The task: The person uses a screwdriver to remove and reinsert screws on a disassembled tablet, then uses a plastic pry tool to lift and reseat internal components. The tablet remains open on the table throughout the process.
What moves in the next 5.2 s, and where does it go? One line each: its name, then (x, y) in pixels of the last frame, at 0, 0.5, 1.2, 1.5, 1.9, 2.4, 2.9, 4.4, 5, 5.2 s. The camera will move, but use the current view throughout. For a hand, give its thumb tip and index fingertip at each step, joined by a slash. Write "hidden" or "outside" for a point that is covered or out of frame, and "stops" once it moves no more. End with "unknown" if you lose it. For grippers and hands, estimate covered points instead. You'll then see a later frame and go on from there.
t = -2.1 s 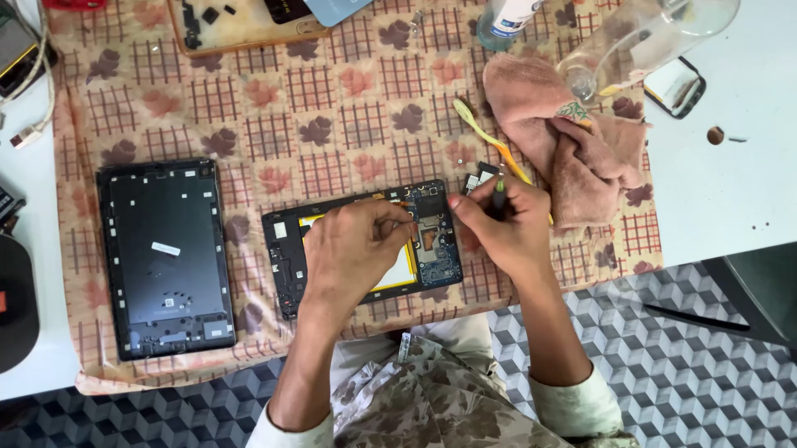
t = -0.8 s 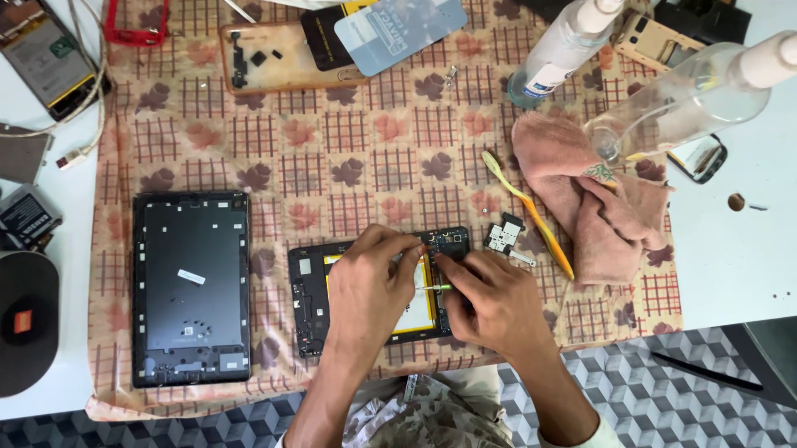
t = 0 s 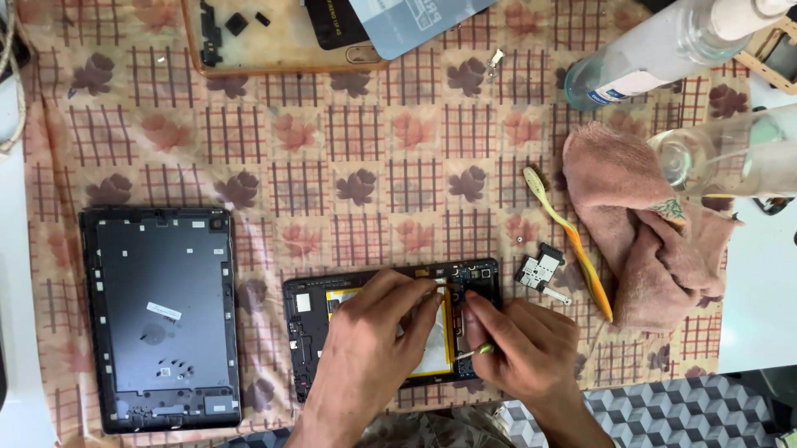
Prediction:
black and green screwdriver: (493, 347) (478, 346) (477, 340) (483, 342) (478, 340) (476, 337) (603, 325) (566, 343) (523, 343) (507, 337)
left hand: (434, 300)/(428, 282) (439, 291)/(429, 290) (435, 290)/(425, 293) (439, 291)/(427, 292) (439, 288)/(427, 295) (446, 289)/(428, 297) (449, 295)/(431, 297) (448, 297)/(431, 302) (456, 310)/(453, 307) (448, 309)/(453, 302)
right hand: (471, 312)/(470, 292) (475, 330)/(462, 301) (475, 319)/(459, 285) (471, 314)/(469, 289) (478, 322)/(460, 288) (473, 324)/(461, 283) (550, 328)/(583, 310) (524, 309)/(543, 309) (498, 312)/(497, 297) (487, 322)/(486, 302)

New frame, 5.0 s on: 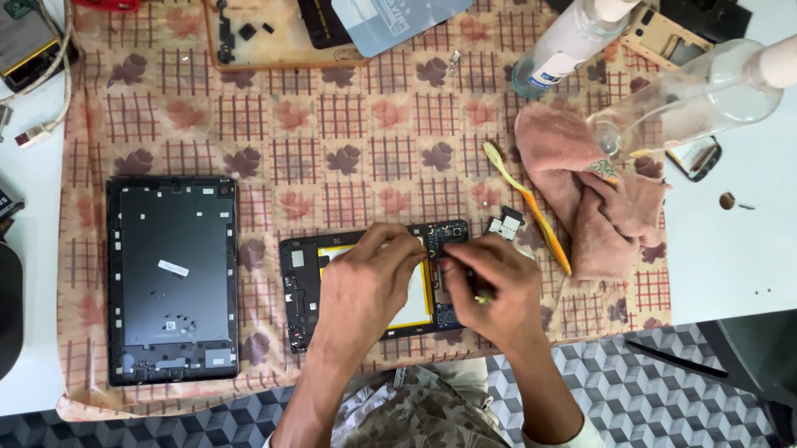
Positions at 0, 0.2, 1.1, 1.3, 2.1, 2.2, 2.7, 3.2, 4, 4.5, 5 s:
black and green screwdriver: (479, 290) (464, 282) (458, 273) (458, 274) (475, 249) (478, 246) (474, 230) (467, 223) (591, 258) (565, 296) (492, 246)
left hand: (419, 256)/(415, 252) (412, 258)/(416, 250) (401, 267)/(406, 245) (398, 270)/(406, 244) (402, 239)/(395, 219) (404, 242)/(395, 222) (401, 238)/(392, 225) (417, 242)/(400, 229) (433, 246)/(443, 229) (439, 244)/(451, 229) (435, 243)/(438, 226)
right hand: (458, 266)/(455, 252) (448, 273)/(445, 251) (437, 261)/(439, 243) (436, 259)/(439, 247) (441, 247)/(442, 241) (443, 246)/(446, 241) (444, 241)/(438, 239) (443, 246)/(440, 241) (540, 241)/(548, 237) (525, 271)/(530, 268) (467, 248)/(473, 241)

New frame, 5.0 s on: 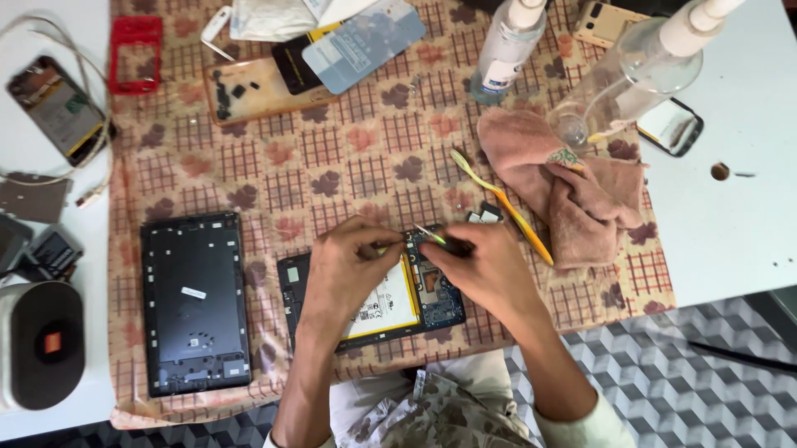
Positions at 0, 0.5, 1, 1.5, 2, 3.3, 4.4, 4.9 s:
opened tablet with yellow-edged battery: (371, 289) (371, 289) (371, 289) (371, 289) (372, 297) (359, 304) (367, 337) (365, 348)
black and green screwdriver: (453, 245) (438, 230) (461, 224) (443, 226) (437, 228) (475, 274) (495, 318) (497, 333)
left hand: (397, 249)/(399, 233) (396, 248)/(395, 238) (392, 249)/(395, 237) (392, 263)/(381, 237) (381, 259)/(375, 245) (393, 284)/(387, 256) (397, 346)/(395, 324) (404, 361)/(392, 342)
right hand: (428, 250)/(435, 242) (419, 243)/(441, 244) (448, 242)/(456, 195) (415, 250)/(409, 226) (416, 253)/(413, 243) (425, 279)/(433, 265) (430, 315)/(446, 318) (432, 326)/(447, 330)

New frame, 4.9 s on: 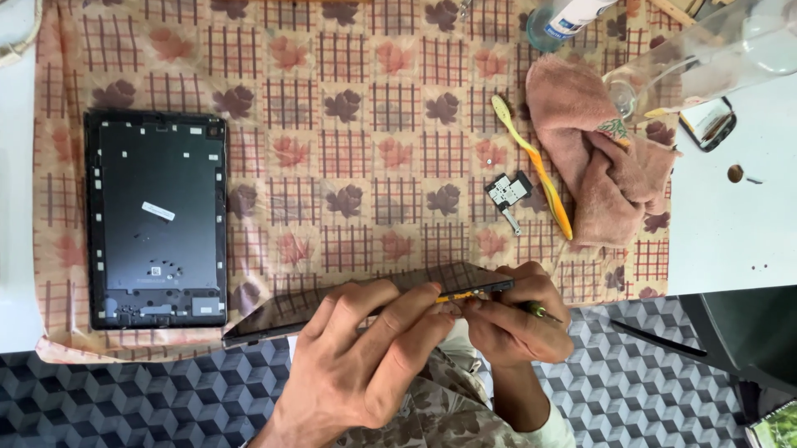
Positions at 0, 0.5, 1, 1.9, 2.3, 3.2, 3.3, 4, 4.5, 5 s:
opened tablet with yellow-edged battery: (370, 302) (371, 303) (374, 307) (378, 306) (378, 302) (389, 312) (389, 316) (384, 307) stops
black and green screwdriver: (533, 310) (535, 314) (546, 312) (538, 280) (530, 279) (538, 297) (534, 309) hidden hidden (512, 321)
left hand: (440, 327)/(435, 306) (434, 331)/(433, 315) (447, 339)/(429, 330) (450, 321)/(423, 346) (442, 313)/(419, 349) (447, 306)/(432, 324) (452, 309)/(433, 325) (451, 305)/(435, 330) (457, 311)/(434, 339) (456, 314)/(431, 344)
right hand: (457, 291)/(476, 299) (459, 294)/(477, 305) (459, 295)/(492, 307) (467, 303)/(512, 275) (467, 304)/(487, 282) (459, 294)/(514, 265) (459, 291)/(523, 279) (463, 283)/(478, 295) (458, 288)/(473, 295) (462, 296)/(473, 301)

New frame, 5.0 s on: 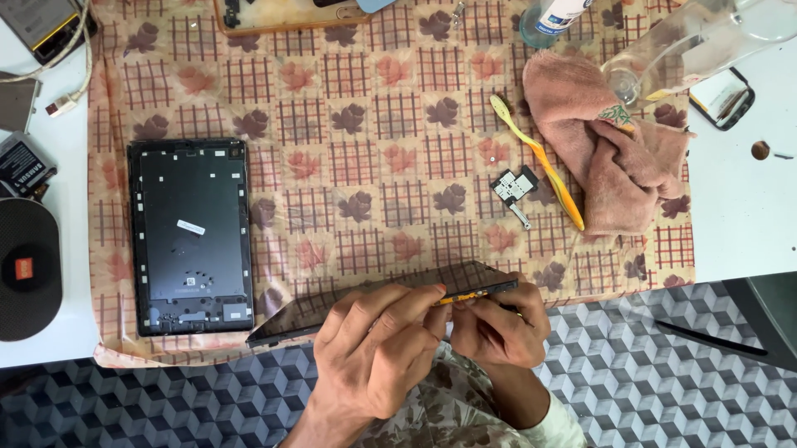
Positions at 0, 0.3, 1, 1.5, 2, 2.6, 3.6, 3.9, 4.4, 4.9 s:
opened tablet with yellow-edged battery: (381, 300) (381, 301) (383, 298) (383, 298) (375, 299) (377, 302) (375, 241) (371, 230) (373, 217) (373, 217)
black and green screwdriver: (516, 314) (519, 312) (526, 308) (532, 305) (521, 307) (518, 289) (500, 290) (508, 264) (513, 285) hidden
left hand: (447, 304)/(417, 332) (447, 303)/(417, 331) (446, 299)/(415, 329) (441, 301)/(415, 324) (446, 305)/(411, 320) (444, 296)/(406, 333) (425, 299)/(380, 266) (417, 246)/(377, 201) (429, 221)/(412, 197) (395, 225)/(414, 198)
right hand: (466, 291)/(475, 295) (465, 295)/(477, 295) (467, 293)/(478, 291) (472, 292)/(524, 284) (463, 291)/(497, 275) (460, 280)/(497, 261) (467, 261)/(505, 261) (476, 235)/(512, 202) (468, 248)/(490, 240) (448, 227)/(462, 220)

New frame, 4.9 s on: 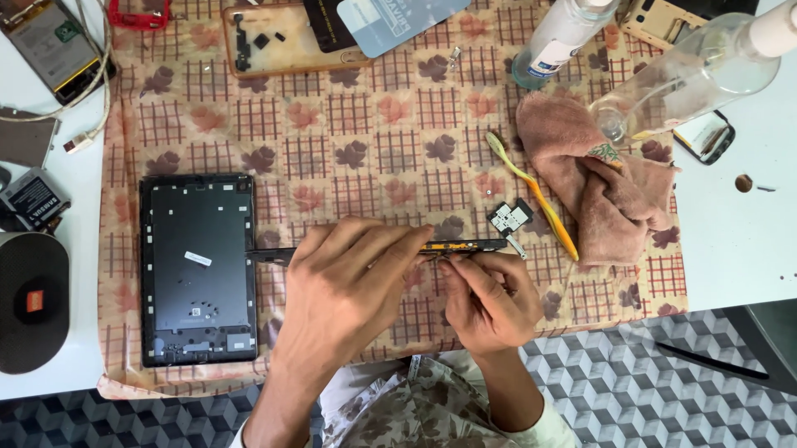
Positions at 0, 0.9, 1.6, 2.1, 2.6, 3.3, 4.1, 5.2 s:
black and green screwdriver: hidden hidden hidden hidden (503, 298) (503, 293) (503, 288) (514, 282)
left hand: (400, 259)/(418, 235) (400, 264)/(418, 240) (419, 269)/(417, 250) (417, 271)/(419, 246) (425, 272)/(417, 250) (433, 272)/(419, 255) (421, 261)/(424, 253) (408, 240)/(415, 219)
right hand: (449, 261)/(462, 254) (450, 256)/(472, 257) (449, 266)/(474, 266) (447, 274)/(468, 267) (452, 273)/(460, 270) (459, 273)/(476, 274) (466, 256)/(497, 244) (485, 239)/(522, 225)

